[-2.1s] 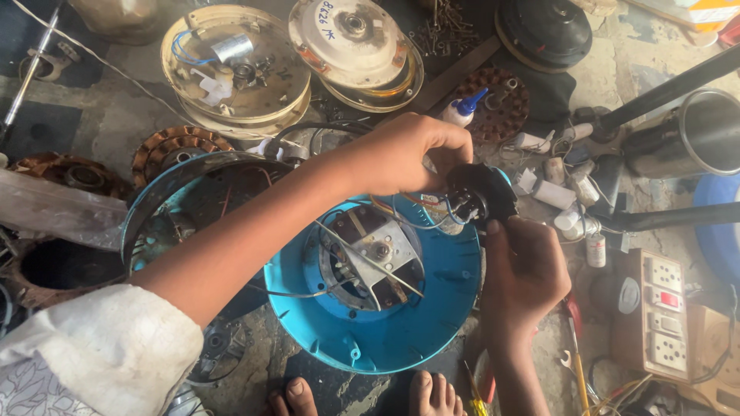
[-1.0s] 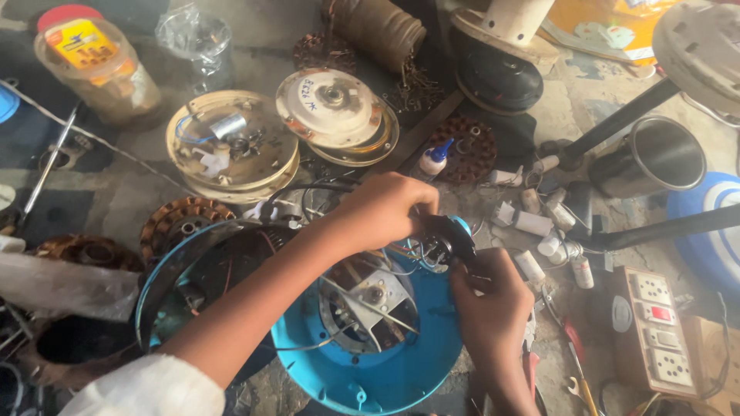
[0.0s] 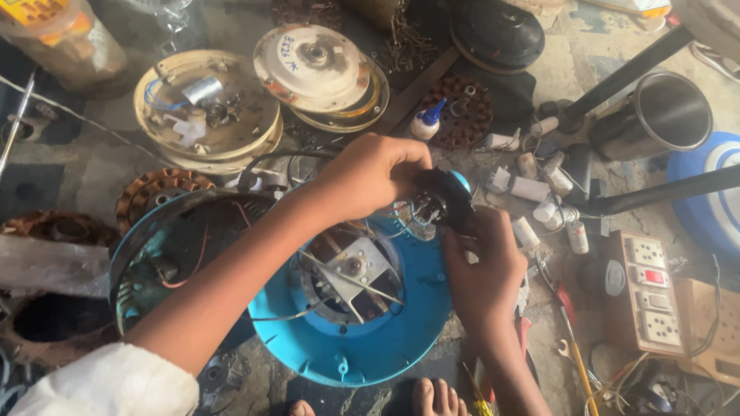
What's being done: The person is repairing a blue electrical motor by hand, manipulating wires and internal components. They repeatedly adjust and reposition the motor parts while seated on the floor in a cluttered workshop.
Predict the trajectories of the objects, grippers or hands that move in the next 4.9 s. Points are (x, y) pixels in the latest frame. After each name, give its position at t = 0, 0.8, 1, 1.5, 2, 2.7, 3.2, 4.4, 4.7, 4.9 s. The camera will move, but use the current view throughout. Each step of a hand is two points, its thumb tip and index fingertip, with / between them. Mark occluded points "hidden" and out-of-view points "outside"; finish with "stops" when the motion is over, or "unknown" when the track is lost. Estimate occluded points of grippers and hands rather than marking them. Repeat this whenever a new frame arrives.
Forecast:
black rotary switch with blue knob: (445, 196) (440, 200) (447, 203) (438, 202) (420, 219) (413, 215) (416, 215) (422, 217) (394, 205) (406, 208)
left hand: (420, 190)/(423, 181) (403, 198)/(413, 196) (400, 205)/(422, 193) (412, 204)/(417, 193) (389, 221)/(394, 206) (397, 185)/(423, 184) (394, 191)/(415, 191) (436, 181)/(422, 175) (421, 227)/(394, 187) (393, 239)/(384, 187)
right hand: (443, 229)/(469, 215) (445, 229)/(451, 224) (448, 232)/(443, 210) (440, 247)/(469, 201) (435, 233)/(448, 222) (430, 223)/(443, 196) (427, 238)/(436, 198) (426, 199)/(419, 190) (412, 196)/(410, 203) (437, 198)/(426, 183)

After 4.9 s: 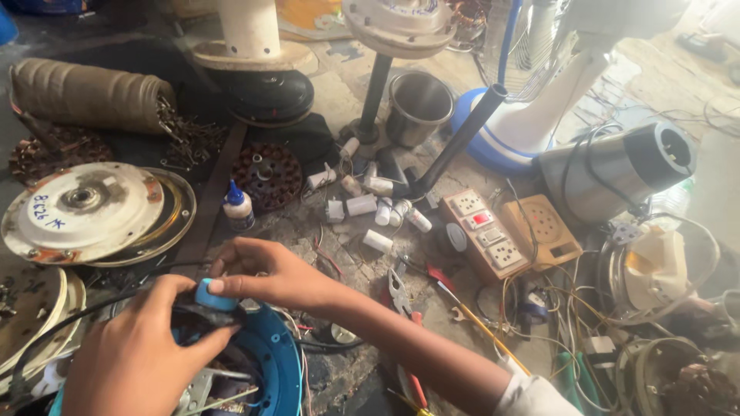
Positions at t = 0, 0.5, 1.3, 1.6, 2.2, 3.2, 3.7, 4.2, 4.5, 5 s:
black rotary switch with blue knob: (212, 305) (197, 306) (181, 296) (198, 322) (196, 304) (217, 310) (218, 314) (215, 322) (208, 318) (213, 307)
bright blue housing with motor: (199, 377) (199, 377) (199, 377) (199, 377) (199, 377) (205, 409) (190, 410) (196, 415) (199, 406) (217, 398)
left hand: (223, 337)/(189, 297) (189, 357)/(163, 280) (159, 333)/(131, 324) (171, 315)/(157, 316) (168, 314)/(155, 306) (183, 311)/(192, 277) (174, 311)/(182, 299) (177, 304)/(187, 298) (171, 312)/(175, 300) (188, 310)/(192, 301)
right hand: (216, 287)/(214, 274) (218, 302)/(202, 262) (206, 278)/(181, 265) (218, 304)/(195, 290) (213, 320)/(201, 279) (241, 318)/(219, 267) (249, 308)/(230, 268) (226, 318)/(199, 287) (227, 314)/(209, 290) (209, 321)/(216, 295)

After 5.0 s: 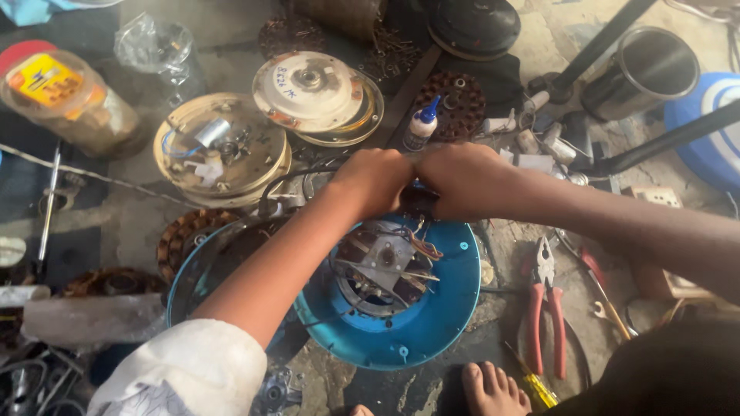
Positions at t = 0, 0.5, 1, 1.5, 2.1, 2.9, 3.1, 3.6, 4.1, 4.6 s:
bright blue housing with motor: (386, 273) (376, 279) (379, 275) (376, 276) (374, 275) (368, 269) (368, 268) (367, 265) (370, 255) (377, 241)
left hand: (393, 193)/(395, 187) (402, 190)/(408, 180) (402, 205)/(409, 184) (395, 178)/(405, 168) (394, 181)/(393, 179) (394, 181)/(402, 164) (392, 178)/(402, 167) (398, 184)/(412, 178) (405, 188)/(416, 173) (406, 177)/(413, 163)
right hand: (421, 207)/(428, 189) (436, 219)/(437, 195) (437, 221)/(426, 204) (440, 221)/(422, 191) (431, 230)/(403, 173) (443, 200)/(426, 207) (448, 202)/(431, 205) (440, 193)/(419, 194) (437, 195)/(419, 200) (431, 176)/(416, 189)

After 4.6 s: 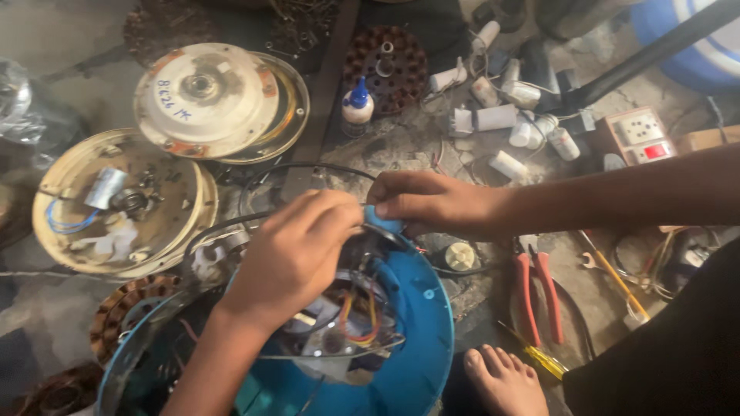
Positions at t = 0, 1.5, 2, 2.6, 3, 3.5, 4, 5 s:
black rotary switch with blue knob: (376, 231) (378, 238) (388, 243) (397, 251) (398, 250) (398, 249) (393, 245) (401, 243)
bright blue housing with motor: (338, 333) (341, 346) (349, 344) (344, 343) (351, 341) (363, 329) (360, 327) (359, 324)
left hand: (349, 233)/(351, 220) (350, 234)/(349, 220) (358, 235)/(361, 223) (376, 241)/(376, 227) (365, 238)/(385, 219) (357, 229)/(378, 213) (358, 227)/(379, 200) (375, 226)/(386, 211)
right hand: (381, 213)/(369, 216) (400, 256)/(369, 215) (416, 259)/(390, 219) (418, 271)/(397, 227) (419, 271)/(395, 232) (418, 264)/(396, 222) (414, 259)/(388, 213) (410, 237)/(391, 218)

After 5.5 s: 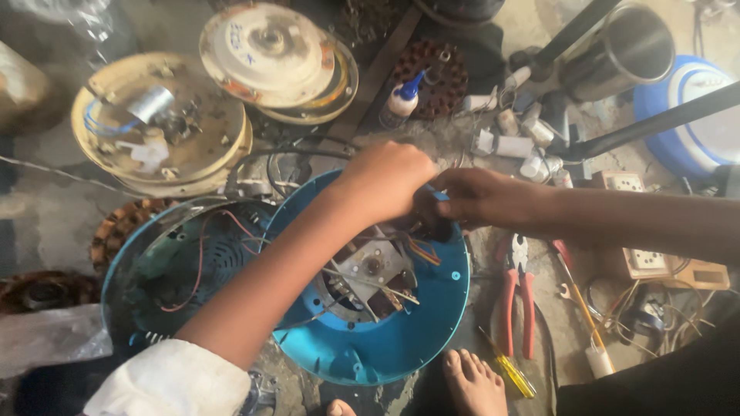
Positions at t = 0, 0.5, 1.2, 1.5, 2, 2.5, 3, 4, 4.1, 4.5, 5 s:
black rotary switch with blue knob: (431, 213) (430, 209) (443, 213) (432, 212) (433, 209) (425, 205) (436, 213) (424, 195) stops
left hand: (412, 196)/(420, 186) (404, 183)/(417, 180) (442, 202)/(452, 193) (419, 192)/(439, 192) (413, 194)/(442, 185) (430, 205)/(420, 180) (433, 199)/(449, 188) (397, 181)/(413, 168) (387, 180)/(404, 166) (395, 187)/(413, 169) (399, 181)/(403, 172)
right hand: (437, 209)/(426, 196) (451, 243)/(461, 226) (447, 237)/(457, 226) (445, 239)/(463, 230) (445, 237)/(449, 222) (440, 231)/(435, 209) (430, 222)/(433, 202) (449, 192)/(444, 203) (447, 199)/(442, 201) (444, 212)/(422, 172) (441, 209)/(410, 174)

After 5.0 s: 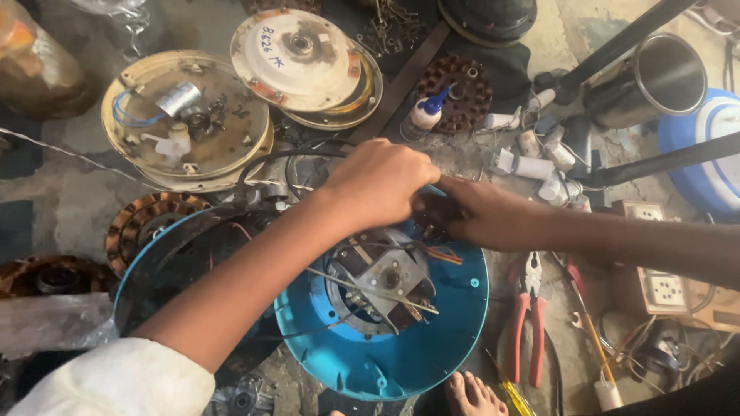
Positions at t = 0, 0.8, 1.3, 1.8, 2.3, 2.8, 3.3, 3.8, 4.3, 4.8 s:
black rotary switch with blue knob: (437, 215) (437, 220) (440, 219) (445, 215) (472, 192) (476, 201) (465, 280) (455, 304) (451, 233) (421, 208)
left hand: (415, 197)/(419, 188) (404, 195)/(425, 190) (413, 185)/(426, 186) (409, 190)/(438, 184) (412, 189)/(430, 180) (490, 249)/(448, 169) (469, 346)/(453, 205) (458, 356)/(438, 198) (453, 310)/(418, 186) (445, 272)/(406, 154)
right hand: (455, 228)/(426, 190) (459, 236)/(439, 215) (457, 238)/(443, 204) (462, 229)/(436, 190) (477, 221)/(461, 170) (486, 242)/(469, 159) (517, 270)/(528, 198) (517, 275)/(496, 240) (507, 198)/(477, 189) (501, 188)/(472, 184)

